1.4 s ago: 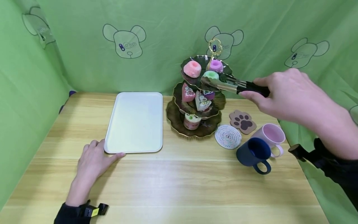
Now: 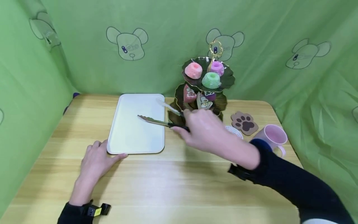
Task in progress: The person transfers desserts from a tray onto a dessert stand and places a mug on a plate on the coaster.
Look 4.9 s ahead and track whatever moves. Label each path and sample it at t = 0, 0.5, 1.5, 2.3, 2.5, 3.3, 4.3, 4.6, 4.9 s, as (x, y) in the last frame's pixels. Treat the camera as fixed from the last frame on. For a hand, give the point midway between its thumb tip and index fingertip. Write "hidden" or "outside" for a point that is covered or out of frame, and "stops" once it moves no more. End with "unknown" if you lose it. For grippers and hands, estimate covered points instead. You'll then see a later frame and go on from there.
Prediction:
metal tongs with black handle: (171, 119) (154, 121) (142, 122) (141, 124) (141, 124) (144, 126) stops
left hand: (122, 148) (121, 148) (121, 148) (122, 148) (121, 148) (129, 138) unknown
right hand: (182, 126) (162, 127) (148, 131) (147, 135) (147, 135) (177, 126) (219, 141) (218, 143) (216, 146)

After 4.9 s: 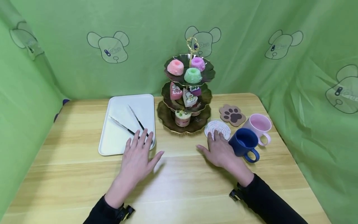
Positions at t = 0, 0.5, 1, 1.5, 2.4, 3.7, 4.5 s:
round white woven coaster: (217, 131) (204, 140) (186, 148) (173, 150) stops
dark blue mug: (243, 142) (243, 142) (243, 142) (243, 142) (243, 142) (243, 143) (233, 137)
left hand: (159, 142) (154, 140) (150, 139) (149, 139) (145, 139) (139, 141) (140, 142)
right hand: (205, 139) (194, 149) (176, 158) (163, 160) (227, 124) (252, 155) (242, 150)

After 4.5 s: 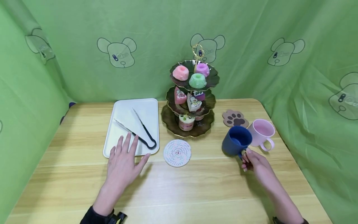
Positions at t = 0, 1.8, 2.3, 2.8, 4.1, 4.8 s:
dark blue mug: (237, 141) (177, 147) stops
brown paw-shaped coaster: (235, 119) (235, 119) (235, 119) (235, 119) (222, 134) (215, 147)
right hand: (246, 154) (187, 159) (187, 159) (218, 132) (219, 136) (211, 150)

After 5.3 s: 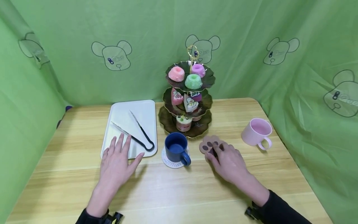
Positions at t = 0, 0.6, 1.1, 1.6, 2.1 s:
right hand: (213, 148) (266, 129) (269, 142) (265, 144) (261, 142)

